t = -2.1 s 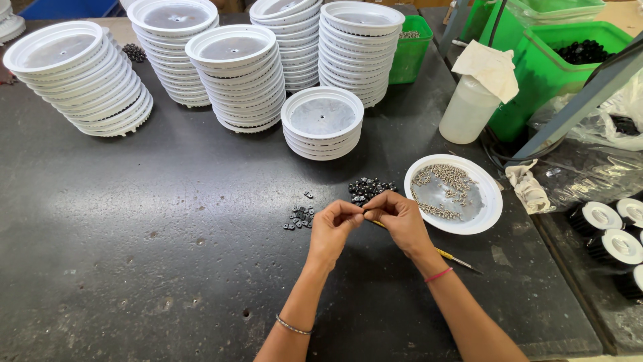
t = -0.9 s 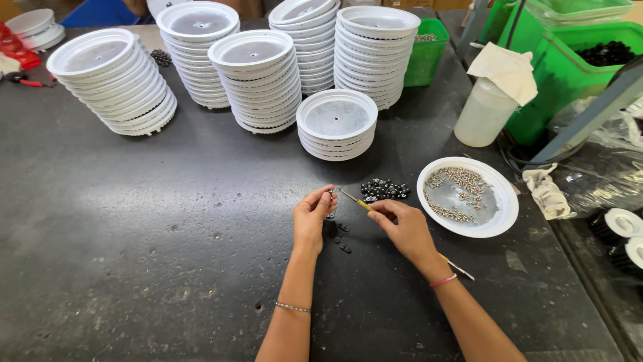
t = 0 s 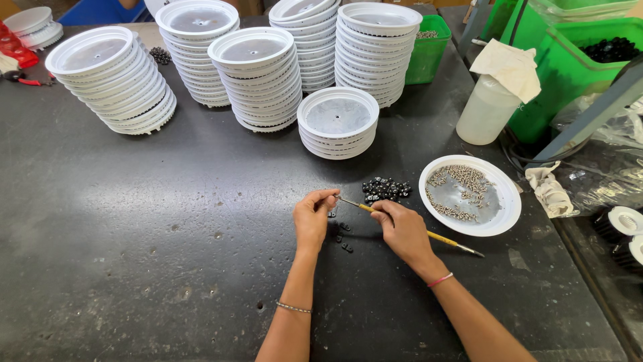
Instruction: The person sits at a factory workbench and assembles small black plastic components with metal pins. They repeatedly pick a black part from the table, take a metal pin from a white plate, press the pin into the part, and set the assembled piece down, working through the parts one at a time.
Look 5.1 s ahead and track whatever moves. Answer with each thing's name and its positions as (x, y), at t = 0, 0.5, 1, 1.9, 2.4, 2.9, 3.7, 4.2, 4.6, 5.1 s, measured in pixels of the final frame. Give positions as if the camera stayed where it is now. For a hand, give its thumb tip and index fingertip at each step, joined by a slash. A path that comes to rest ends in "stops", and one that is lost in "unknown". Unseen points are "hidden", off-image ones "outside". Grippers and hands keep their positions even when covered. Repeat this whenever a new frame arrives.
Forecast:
yellow-handled thin brush: (410, 226) (407, 228) (410, 226) (412, 226) (414, 226) (417, 223) (414, 226) (415, 226) (423, 227) (441, 257)
small black plastic part: (335, 195) (332, 196) (336, 198) (337, 199) (339, 200) (341, 201) (339, 200) (342, 200) (351, 205) hidden
left hand: (332, 196)/(336, 189) (332, 199)/(334, 190) (334, 200)/(336, 192) (335, 201)/(338, 193) (335, 202)/(338, 193) (338, 203)/(340, 194) (336, 202)/(339, 194) (341, 203)/(343, 194) (348, 206)/(350, 198) (378, 189)/(382, 169)
right hand: (374, 212)/(373, 209) (373, 214)/(373, 210) (377, 212)/(377, 210) (377, 215)/(378, 210) (376, 214)/(378, 213) (379, 212)/(380, 212) (376, 214)/(378, 211) (380, 213)/(382, 212) (390, 216)/(390, 218) (413, 240)/(419, 235)

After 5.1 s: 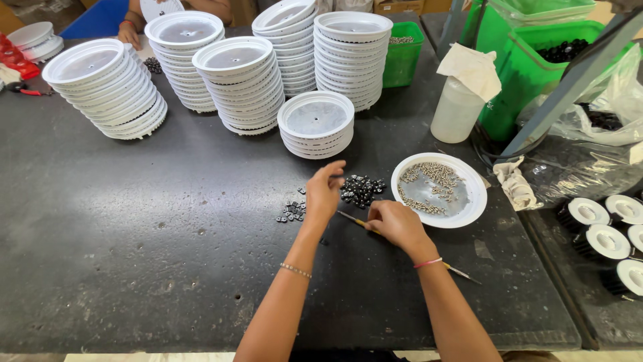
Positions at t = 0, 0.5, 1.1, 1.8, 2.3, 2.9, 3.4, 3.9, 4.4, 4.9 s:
left hand: (338, 181)/(340, 163) (282, 182)/(284, 176) (294, 200)/(296, 199) (293, 211)/(297, 204) (324, 196)/(325, 189) (318, 193)/(317, 195) (318, 199)/(319, 191) (318, 197)/(318, 191) (322, 198)/(320, 190) (326, 199)/(325, 192)
right hand: (367, 227)/(374, 222) (365, 213)/(372, 212) (361, 214)/(366, 213) (358, 212)/(363, 211) (427, 184)/(429, 181) (415, 199)/(416, 192) (414, 186)/(416, 184) (341, 191)/(340, 187) (338, 196)/(335, 191) (336, 194)/(335, 190)

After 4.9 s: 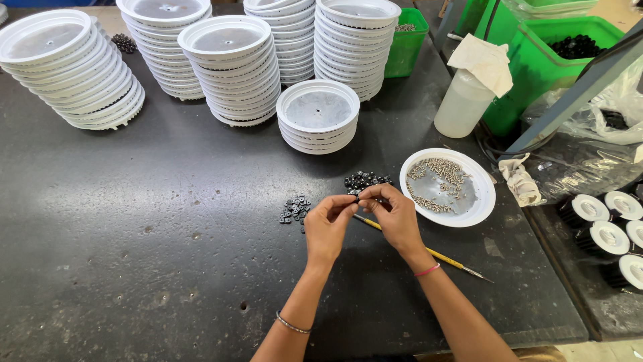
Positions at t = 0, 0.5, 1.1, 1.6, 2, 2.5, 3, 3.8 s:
small metal pin: hidden hidden hidden hidden (384, 184) (363, 203) (359, 207) hidden
left hand: (355, 206)/(352, 199) (358, 207)/(357, 200) (353, 199)/(351, 195) (353, 200)/(354, 192) (352, 206)/(353, 198) (357, 208)/(356, 202) (355, 213)/(355, 206) (286, 197)/(285, 193)
right hand: (366, 200)/(364, 196) (372, 202)/(365, 197) (437, 192)/(436, 184) (440, 202)/(439, 195) (394, 191)/(391, 184) (369, 204)/(368, 200) (366, 209)/(362, 201) (385, 186)/(385, 178)

